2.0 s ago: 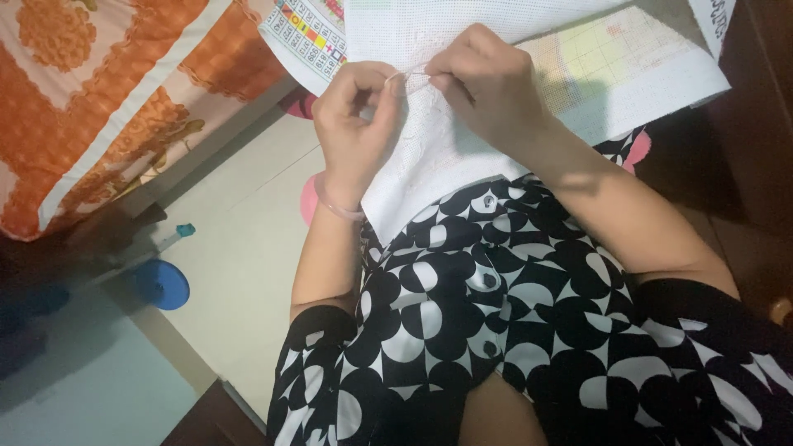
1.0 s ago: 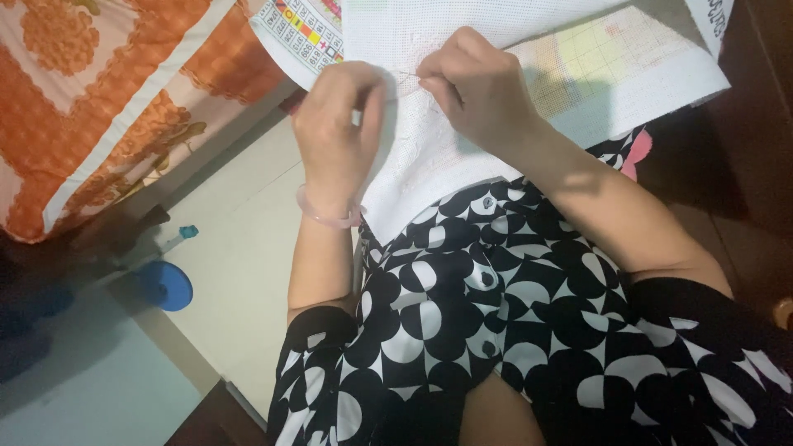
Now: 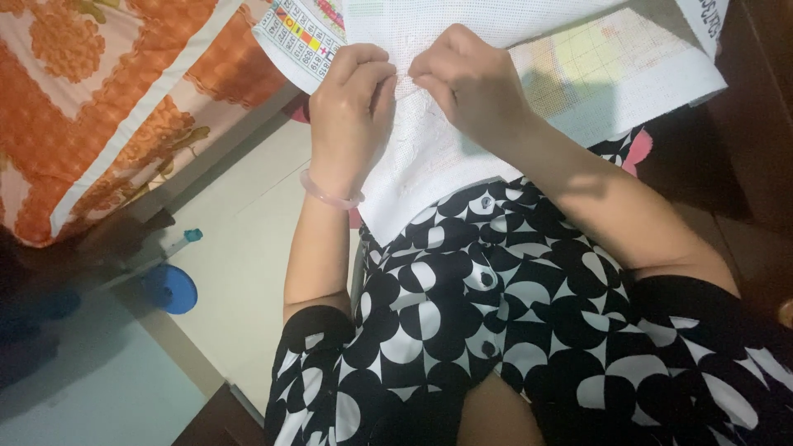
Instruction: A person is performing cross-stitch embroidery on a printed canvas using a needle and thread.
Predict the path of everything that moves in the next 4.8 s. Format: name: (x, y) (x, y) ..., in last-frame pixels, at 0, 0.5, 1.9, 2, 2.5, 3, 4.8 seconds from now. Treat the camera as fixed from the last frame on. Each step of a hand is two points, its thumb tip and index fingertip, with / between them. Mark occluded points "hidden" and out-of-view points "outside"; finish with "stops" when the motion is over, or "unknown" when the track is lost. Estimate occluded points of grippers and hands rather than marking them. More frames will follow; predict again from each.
embroidery needle: (404, 76) hidden (13, 250) (18, 247) (19, 256) (27, 257) (401, 27)
pale pink embroidery thread: (401, 89) (374, 77) (208, 153) (208, 154) (205, 161) (207, 162) (394, 64)
left hand: (387, 75)/(390, 76) (337, 80)/(338, 93) outside (0, 297)/(5, 296) (2, 299)/(13, 291) (10, 300)/(10, 291) (377, 23)/(373, 31)
right hand: (421, 69)/(419, 76) (412, 87)/(413, 51) (433, 65)/(421, 69) (439, 70)/(428, 69) (425, 80)/(414, 63) (425, 48)/(422, 72) (422, 77)/(403, 39)

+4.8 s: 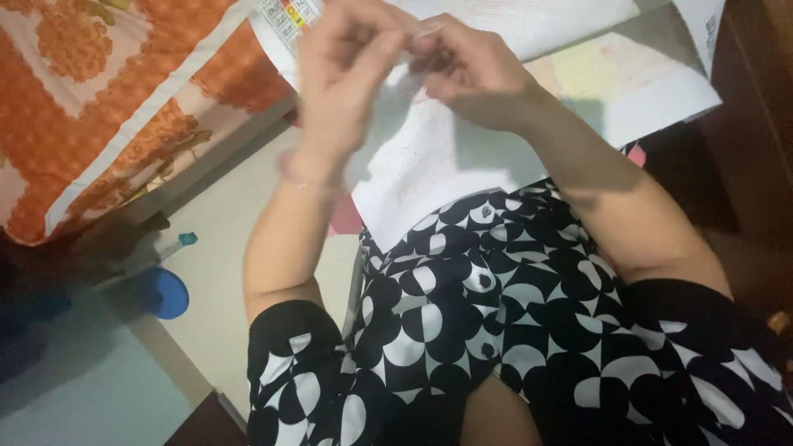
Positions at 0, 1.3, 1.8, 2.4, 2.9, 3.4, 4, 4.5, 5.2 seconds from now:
embroidery needle: (411, 37) hidden hidden hidden (450, 94) (447, 98) (443, 101) (442, 111) (443, 108)
pale pink embroidery thread: (403, 72) hidden hidden hidden (433, 135) (429, 138) (425, 139) stops
left hand: (391, 32)/(386, 40) (406, 87)/(380, 26) (424, 93)/(421, 71) (428, 86)/(431, 58) (419, 84)/(422, 46) (419, 86)/(424, 51) (420, 90)/(425, 59) (420, 85)/(425, 52) (421, 91)/(427, 59)

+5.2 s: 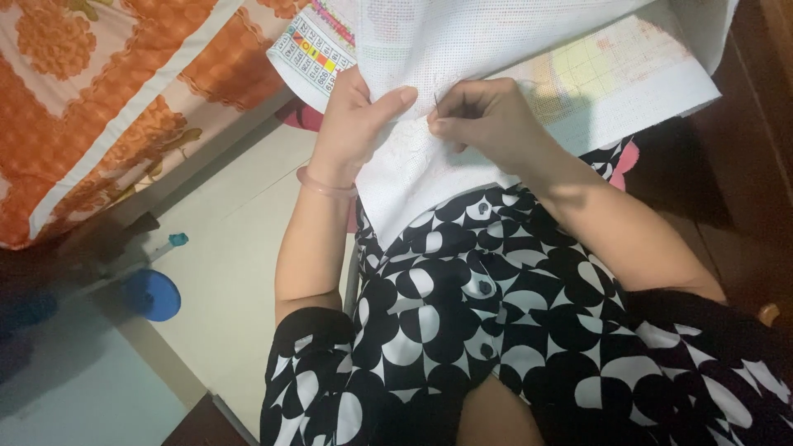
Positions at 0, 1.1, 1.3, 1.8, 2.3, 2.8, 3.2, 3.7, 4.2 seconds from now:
embroidery needle: (436, 105) (436, 107) (436, 107) (437, 105) (438, 97) (439, 86) (447, 99) (446, 102) (445, 107)
pale pink embroidery thread: (415, 141) (417, 146) (417, 146) (419, 146) (420, 145) (423, 143) (434, 131) (439, 112) (439, 97)
left hand: (414, 88)/(420, 56) (415, 89)/(421, 59) (415, 89)/(421, 63) (416, 93)/(424, 66) (416, 90)/(424, 60) (421, 94)/(425, 60) (428, 108)/(430, 75) (412, 86)/(397, 77) (436, 80)/(436, 84)
right hand: (427, 124)/(432, 126) (428, 127)/(431, 130) (429, 128)/(432, 130) (428, 124)/(431, 127) (432, 115)/(442, 116) (438, 98)/(441, 61) (454, 84)/(459, 95) (442, 62)/(446, 69) (440, 64)/(445, 72)

